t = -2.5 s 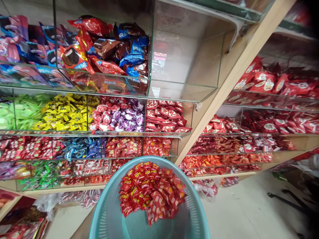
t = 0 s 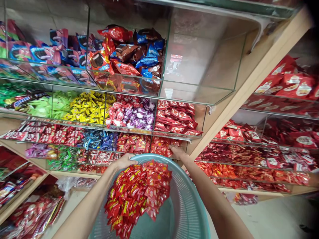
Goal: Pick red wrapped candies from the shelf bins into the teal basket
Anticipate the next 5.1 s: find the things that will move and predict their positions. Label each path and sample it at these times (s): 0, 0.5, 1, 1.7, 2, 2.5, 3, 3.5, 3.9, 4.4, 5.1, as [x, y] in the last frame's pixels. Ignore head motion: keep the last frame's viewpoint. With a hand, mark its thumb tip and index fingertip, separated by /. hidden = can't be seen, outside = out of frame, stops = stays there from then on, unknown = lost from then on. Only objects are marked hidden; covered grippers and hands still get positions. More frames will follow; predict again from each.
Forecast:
teal plastic basket: [151, 204] [148, 214] [150, 217] [146, 225] [147, 226] [145, 225] [144, 216] [145, 208] [147, 209] [147, 216] [143, 224]
small bunch of red candy packets: hidden [173, 147] [169, 174] [174, 215] [169, 217] [166, 206] [167, 208] [164, 206] [167, 207] [169, 213] hidden
red wrapped candy: hidden hidden hidden hidden hidden hidden hidden [169, 152] [175, 156] [173, 169] [172, 212]
left hand: [139, 162]/[137, 163] [138, 164]/[136, 165] [137, 164]/[137, 164] [135, 165]/[134, 166] [136, 165]/[134, 166] [136, 164]/[133, 165] [135, 165]/[134, 167] [133, 165]/[131, 167] [136, 164]/[135, 165] [140, 165]/[139, 166] [137, 166]/[135, 167]
right hand: [171, 156]/[168, 150] [173, 153]/[172, 150] [166, 173]/[168, 167] [172, 218]/[169, 211] [174, 222]/[166, 211] [172, 204]/[170, 194] [178, 155]/[180, 157] [170, 143]/[169, 144] [174, 153]/[178, 154] [181, 178]/[180, 177] [178, 211]/[176, 213]

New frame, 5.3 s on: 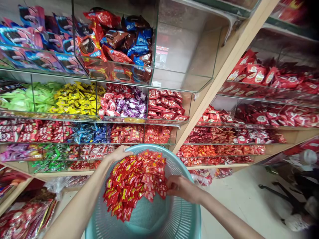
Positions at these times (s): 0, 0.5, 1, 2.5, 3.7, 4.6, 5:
teal plastic basket: [144, 199] [142, 200] [142, 201] [145, 191] [147, 200] [144, 199] [146, 186]
red wrapped candy: hidden hidden hidden [172, 132] [177, 169] [164, 177] hidden
right hand: [169, 192]/[169, 192] [171, 181]/[168, 185] [163, 192]/[165, 186] [171, 134]/[171, 136] [173, 171]/[174, 162] [169, 186]/[165, 169] [170, 154]/[168, 157]

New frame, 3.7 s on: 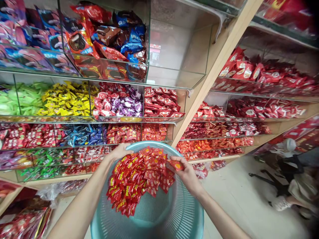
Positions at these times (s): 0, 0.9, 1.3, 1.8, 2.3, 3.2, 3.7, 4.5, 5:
teal plastic basket: [148, 197] [145, 197] [146, 184] [139, 185] [146, 191] [145, 196] [144, 192] [140, 186] [140, 186]
red wrapped candy: [175, 165] [163, 174] hidden hidden hidden hidden hidden hidden hidden
left hand: [134, 152]/[135, 151] [132, 152]/[132, 151] [129, 153]/[128, 154] [124, 158]/[122, 159] [127, 156]/[125, 157] [129, 152]/[129, 152] [129, 152]/[129, 152] [123, 155]/[121, 156] [122, 155]/[119, 156]
right hand: [172, 166]/[173, 158] [169, 182]/[164, 166] [168, 150]/[167, 154] unknown

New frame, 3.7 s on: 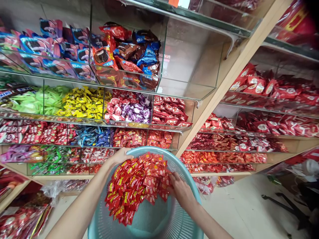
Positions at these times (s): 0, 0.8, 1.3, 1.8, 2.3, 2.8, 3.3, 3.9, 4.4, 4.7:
teal plastic basket: [146, 200] [142, 194] [142, 193] [140, 192] [144, 197] [144, 203] [144, 207] stops
red wrapped candy: hidden hidden [161, 140] [158, 138] [163, 146] [173, 156] [171, 181] [167, 181] [171, 175] [170, 172]
left hand: [133, 157]/[133, 156] [127, 159]/[126, 160] [127, 159]/[124, 160] [127, 161]/[124, 162] [130, 159]/[130, 158] [133, 158]/[134, 156] stops

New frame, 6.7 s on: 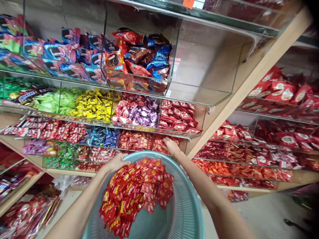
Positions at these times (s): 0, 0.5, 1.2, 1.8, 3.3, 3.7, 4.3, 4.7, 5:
teal plastic basket: [145, 203] [144, 201] [146, 209] [144, 213] [143, 209] [139, 205] [142, 206] [147, 210] [148, 211]
red wrapped candy: hidden [162, 143] [182, 156] [178, 177] hidden hidden hidden hidden hidden
red wrapped candy: hidden hidden hidden hidden hidden [163, 148] [173, 147] [181, 167] [182, 174]
left hand: [131, 163]/[131, 162] [130, 163]/[128, 163] [137, 160]/[137, 159] [137, 161]/[137, 160] [133, 162]/[132, 162] [128, 163]/[126, 163] [131, 162]/[130, 162] [139, 162]/[140, 160] [141, 161]/[141, 161]
right hand: [164, 146]/[163, 142] [162, 140]/[161, 141] [189, 160]/[191, 161] [185, 196]/[179, 192] [176, 159]/[175, 160] [161, 148]/[164, 146] [172, 147]/[172, 147] [181, 167]/[178, 163] [182, 175]/[179, 168]

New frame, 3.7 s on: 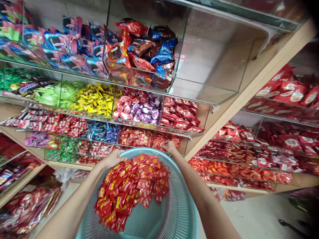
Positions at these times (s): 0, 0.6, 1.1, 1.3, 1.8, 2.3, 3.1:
teal plastic basket: [138, 200] [141, 201] [145, 205] [147, 206] [147, 210] stops
red wrapped candy: [163, 145] [174, 145] [181, 165] [182, 172] [184, 174] [180, 177] [172, 184]
left hand: [128, 159]/[126, 159] [131, 158]/[130, 158] [139, 158]/[140, 157] [141, 158]/[141, 157] [141, 158]/[140, 158] [141, 159]/[138, 158] [138, 158]/[137, 158]
right hand: [161, 146]/[164, 144] [172, 145]/[172, 145] [181, 165]/[178, 161] [182, 173]/[179, 166] [181, 177]/[180, 167] [181, 177]/[177, 173] [173, 188]/[171, 180]

